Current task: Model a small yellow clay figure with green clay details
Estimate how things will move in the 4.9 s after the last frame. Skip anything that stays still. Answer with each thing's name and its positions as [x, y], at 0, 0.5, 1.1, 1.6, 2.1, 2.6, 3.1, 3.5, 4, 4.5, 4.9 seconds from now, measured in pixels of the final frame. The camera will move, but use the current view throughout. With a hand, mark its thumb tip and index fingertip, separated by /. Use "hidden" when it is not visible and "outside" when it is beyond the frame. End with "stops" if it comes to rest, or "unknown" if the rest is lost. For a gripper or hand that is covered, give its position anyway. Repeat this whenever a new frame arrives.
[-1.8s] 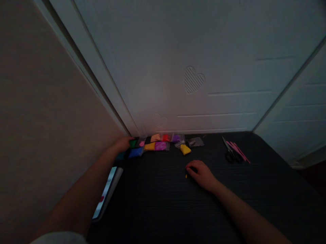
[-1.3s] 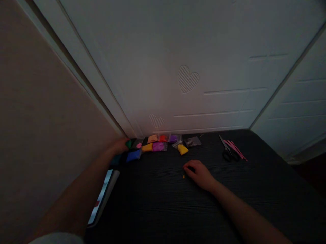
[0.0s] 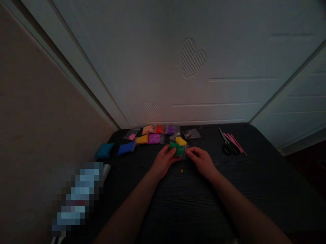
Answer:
left hand: [176, 149]/[176, 147] [177, 150]/[176, 148] [177, 151]/[173, 144] [186, 160]/[186, 156] [185, 159]/[185, 155] [184, 157]/[185, 155] stops

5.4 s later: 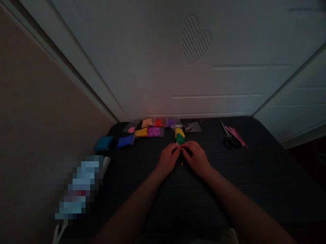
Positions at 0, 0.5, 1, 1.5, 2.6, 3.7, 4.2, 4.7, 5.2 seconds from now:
bag of green clay: [180, 140] [179, 140] [177, 140] [178, 140] [178, 142] [179, 148] [180, 148] stops
left hand: [181, 148]/[183, 151] [182, 148]/[183, 152] [181, 148]/[182, 153] [182, 149]/[184, 151] [182, 151]/[183, 157] [183, 154]/[183, 141] [181, 152]/[184, 142] stops
right hand: [184, 150]/[180, 149] [184, 149]/[182, 149] [184, 149]/[181, 148] [184, 149]/[181, 149] [188, 145]/[186, 145] [187, 146]/[188, 147] [185, 149]/[182, 147] stops

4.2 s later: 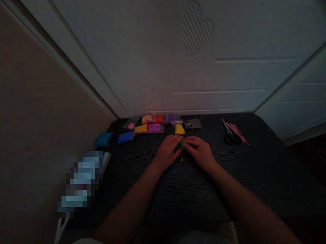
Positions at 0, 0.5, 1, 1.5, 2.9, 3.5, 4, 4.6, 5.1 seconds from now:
bag of green clay: [180, 144] [181, 146] [181, 146] [181, 146] [177, 143] [173, 140] stops
right hand: [185, 145]/[182, 143] [184, 146]/[183, 145] [185, 145]/[183, 145] [185, 146]/[183, 146] [201, 133]/[197, 134] [202, 133]/[199, 132] [203, 132]/[203, 134] [202, 134]/[201, 134] [199, 137]/[199, 132]

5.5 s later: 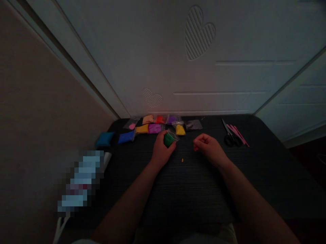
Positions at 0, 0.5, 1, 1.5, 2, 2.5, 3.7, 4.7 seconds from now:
bag of green clay: [170, 139] [170, 141] [172, 142] [181, 147] [181, 147] [178, 145] [178, 145] [174, 145]
left hand: [175, 142]/[169, 132] [177, 142]/[173, 135] [179, 144]/[176, 138] [181, 150]/[184, 142] [181, 150]/[185, 142] [179, 148]/[180, 139] [180, 149]/[181, 140] [181, 147]/[176, 140]
right hand: [194, 142]/[195, 143] [188, 153]/[184, 150] [190, 147]/[186, 145] [184, 150]/[182, 149] [185, 149]/[184, 149] [193, 142]/[193, 142] [189, 145]/[189, 144] [187, 153]/[181, 143]

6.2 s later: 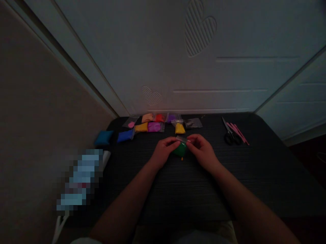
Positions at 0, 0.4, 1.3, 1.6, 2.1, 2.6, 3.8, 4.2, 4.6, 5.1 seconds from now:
bag of green clay: [180, 148] [180, 148] [180, 148] [181, 150] [182, 151] [182, 150] [166, 137] stops
left hand: [180, 143]/[182, 141] [181, 144]/[182, 143] [178, 142]/[179, 143] [179, 143]/[180, 144] [182, 146]/[183, 146] [181, 145]/[181, 146] [160, 131]/[161, 131] stops
right hand: [188, 145]/[188, 139] [186, 146]/[185, 145] [187, 145]/[186, 146] [188, 145]/[187, 146] [187, 148]/[184, 147] [186, 145]/[192, 147] [195, 139]/[194, 135] [201, 139]/[200, 131] [208, 135]/[207, 140] [199, 136]/[199, 143]

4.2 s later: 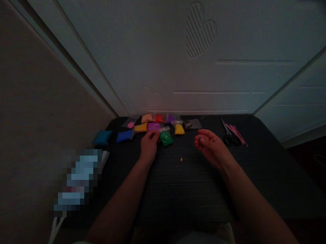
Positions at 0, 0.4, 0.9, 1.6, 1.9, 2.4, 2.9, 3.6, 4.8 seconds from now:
left hand: [160, 132]/[161, 132] [160, 132]/[160, 133] [160, 132]/[161, 133] [160, 132]/[161, 133] [159, 133]/[156, 126] [158, 134]/[157, 133] stops
right hand: [201, 140]/[200, 132] [207, 136]/[206, 141] [199, 137]/[198, 144] [189, 148]/[188, 146] stops

